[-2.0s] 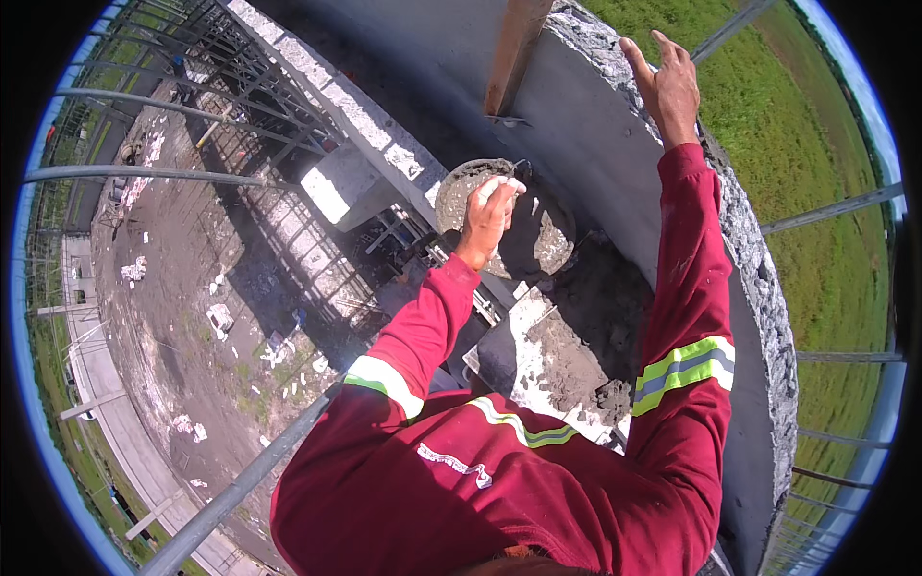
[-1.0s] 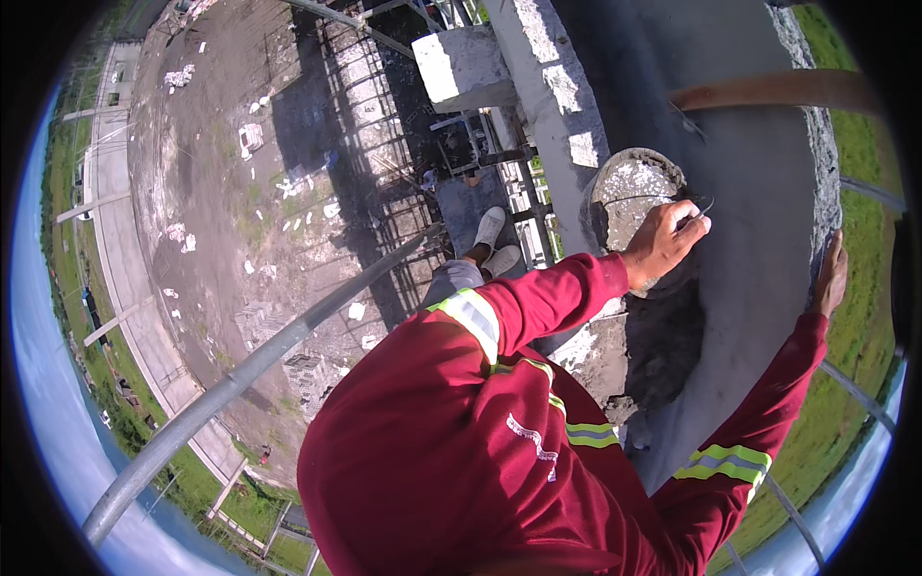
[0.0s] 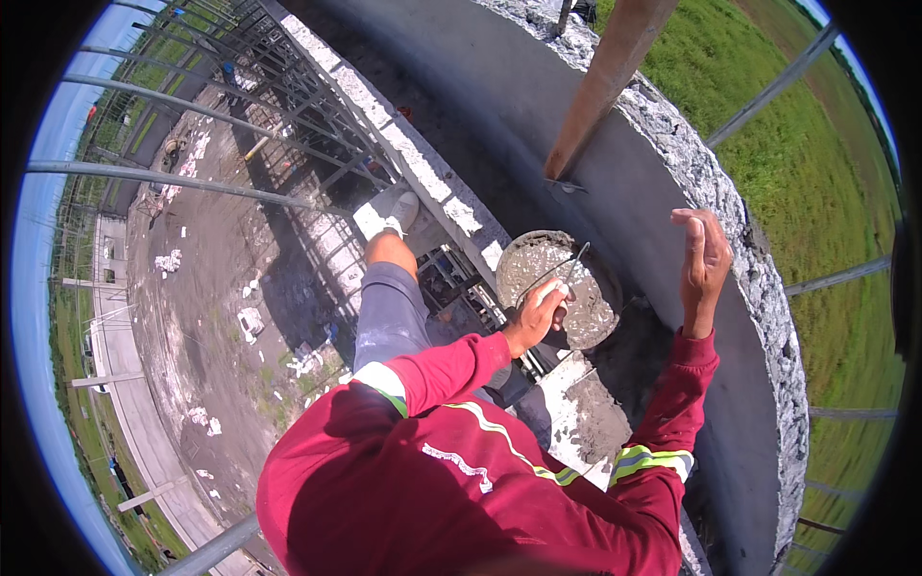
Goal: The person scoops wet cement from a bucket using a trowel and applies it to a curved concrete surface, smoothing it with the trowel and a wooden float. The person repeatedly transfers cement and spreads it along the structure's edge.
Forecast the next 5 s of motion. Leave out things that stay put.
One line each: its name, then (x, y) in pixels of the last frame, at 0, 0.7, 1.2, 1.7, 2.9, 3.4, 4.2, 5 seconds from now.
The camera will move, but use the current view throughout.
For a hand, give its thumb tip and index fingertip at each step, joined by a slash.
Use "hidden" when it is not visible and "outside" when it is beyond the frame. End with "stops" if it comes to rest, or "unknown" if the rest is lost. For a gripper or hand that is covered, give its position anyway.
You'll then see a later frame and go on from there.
black cement bucket with wire handle: (558, 288) (557, 292) (529, 272) (457, 59) outside outside outside outside
left hand: (563, 290)/(568, 301) (565, 298)/(561, 322) (523, 239)/(507, 257) outside outside (584, 83)/(587, 60) (629, 95)/(611, 60) (607, 66)/(599, 57)
right hand: (689, 220)/(678, 218) (583, 232)/(596, 261) (569, 211)/(581, 244) outside outside outside (684, 102)/(700, 108) (687, 130)/(707, 151)

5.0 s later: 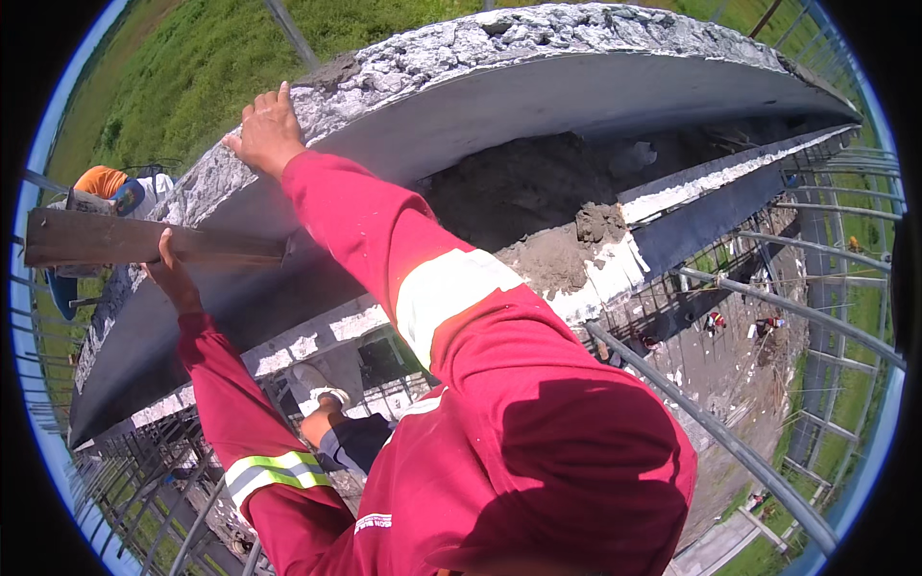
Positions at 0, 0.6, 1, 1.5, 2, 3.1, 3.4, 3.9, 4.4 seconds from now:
left hand: (164, 229)/(161, 228) (179, 215)/(153, 218) (181, 215)/(157, 215) (181, 214)/(158, 214) (182, 211)/(158, 217) (168, 228)/(162, 231) (167, 230)/(159, 229) (169, 230)/(160, 230) (167, 256)/(168, 249)
right hand: (230, 138)/(261, 108) (243, 131)/(272, 100) (249, 124)/(274, 91) (248, 124)/(276, 92) (249, 123)/(275, 89) (231, 144)/(259, 113) (231, 145)/(259, 112) (231, 145)/(258, 114) (234, 152)/(263, 124)

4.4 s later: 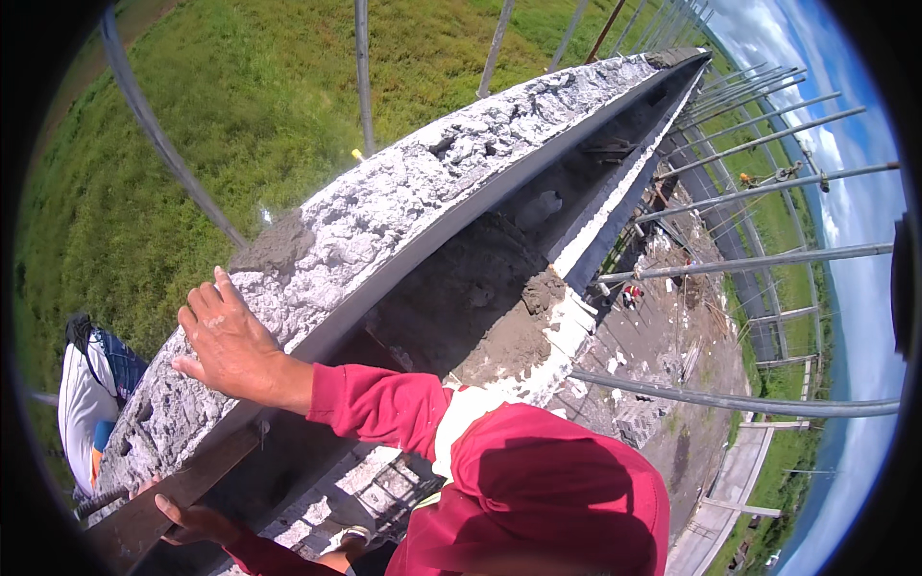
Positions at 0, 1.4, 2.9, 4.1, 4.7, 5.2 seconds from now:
left hand: (155, 496)/(147, 482) (160, 458)/(136, 466) (157, 459)/(130, 462) (157, 456)/(130, 467) (156, 449)/(132, 458) (152, 460)/(129, 445)
right hand: (179, 363)/(197, 317) (185, 326)/(191, 284) (183, 312)/(196, 269) (181, 318)/(194, 273) unknown

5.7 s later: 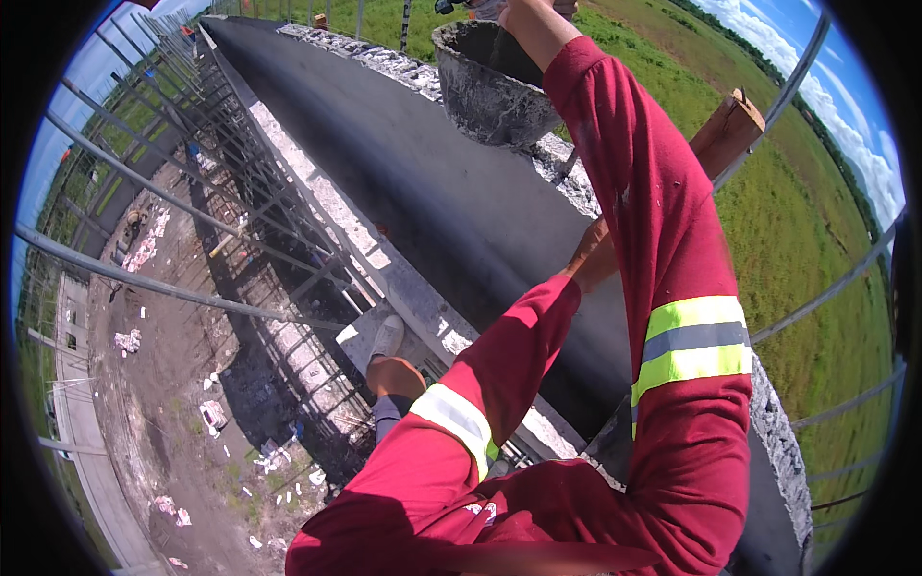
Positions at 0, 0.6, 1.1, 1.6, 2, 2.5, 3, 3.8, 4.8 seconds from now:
black cement bucket with wire handle: (494, 82) hidden hidden hidden outside outside outside outside outside
left hand: (636, 244)/(628, 212) (638, 234)/(620, 202) (618, 204)/(610, 180) (571, 166)/(575, 154) (581, 167)/(577, 159) (754, 415)/(763, 386) (784, 415)/(773, 399) (786, 412)/(773, 402) (812, 473)/(818, 461)

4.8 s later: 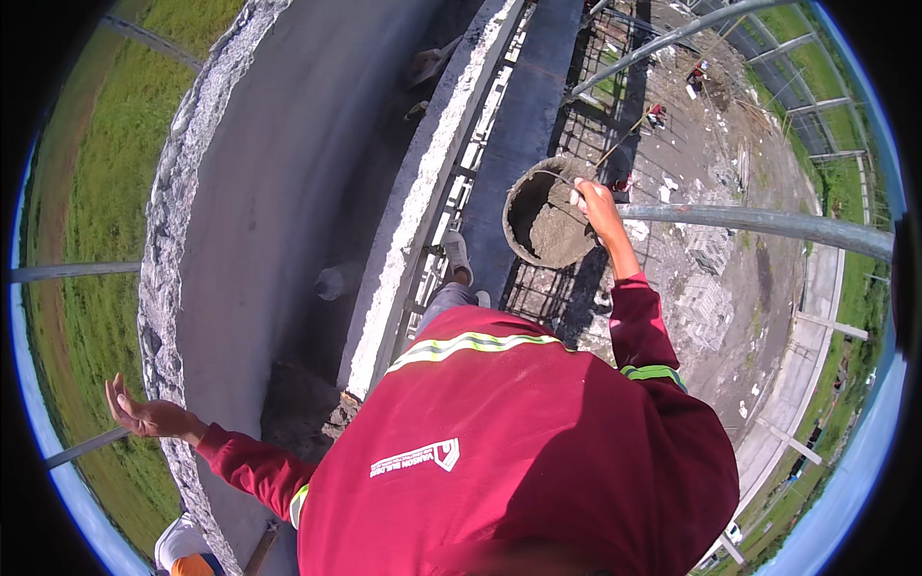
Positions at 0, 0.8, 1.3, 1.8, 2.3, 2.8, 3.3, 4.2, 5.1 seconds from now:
black cement bucket with wire handle: (555, 213) (570, 61) outside outside outside outside (678, 12) (675, 12) hidden
left hand: (127, 395)/(114, 380) (569, 60)/(561, 71) outside outside outside outside (687, 14)/(687, 17) (666, 29)/(677, 38) (738, 61)/(742, 62)
right hand: (580, 182)/(575, 202) (642, 64)/(633, 66) (731, 46)/(733, 50) (798, 20)/(802, 32) (797, 22)/(801, 31) (801, 32)/(803, 42) (803, 32)/(804, 40) (785, 2)/(794, 19) (467, 65)/(449, 69)

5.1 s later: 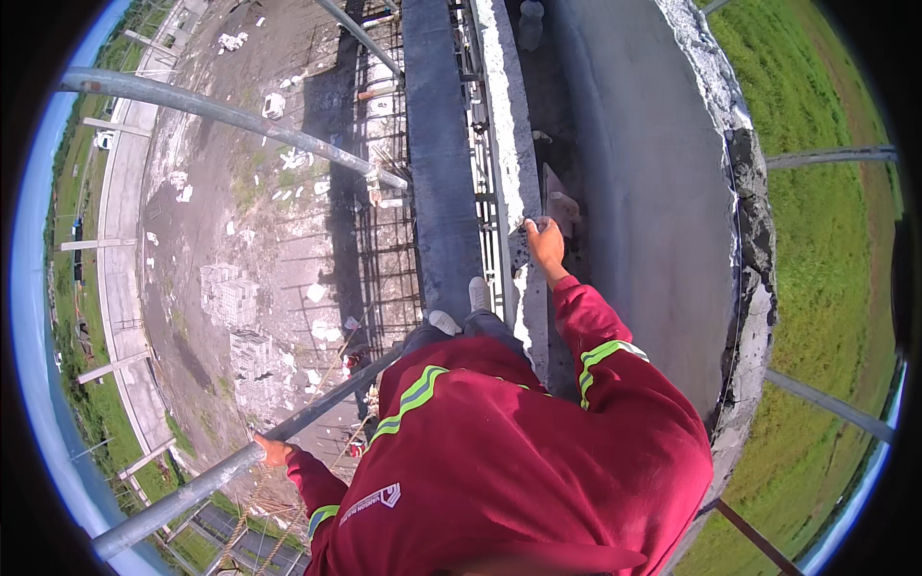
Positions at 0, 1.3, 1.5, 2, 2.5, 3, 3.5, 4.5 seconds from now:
pointed metal trowel: (540, 137) (537, 128) (525, 122) (716, 120) (780, 296) (800, 296) (767, 257) (749, 208)
wooden float: (560, 204) (585, 219) (594, 283) (594, 348) (599, 407) (593, 411) (592, 424) (595, 438)
left hand: (248, 431)/(247, 441) (535, 137)/(528, 131) (495, 125)/(494, 134) (647, 124)/(650, 111) (728, 280)/(739, 270) (740, 278)/(752, 260) (716, 249)/(711, 225) (738, 190)/(711, 173)
right hand: (527, 224)/(544, 220) (555, 223)/(560, 234) (562, 293)/(564, 296) (571, 339)/(579, 339) (573, 372)/(583, 368) (575, 385)/(587, 382) (582, 397)/(589, 393) (586, 411)/(593, 406)

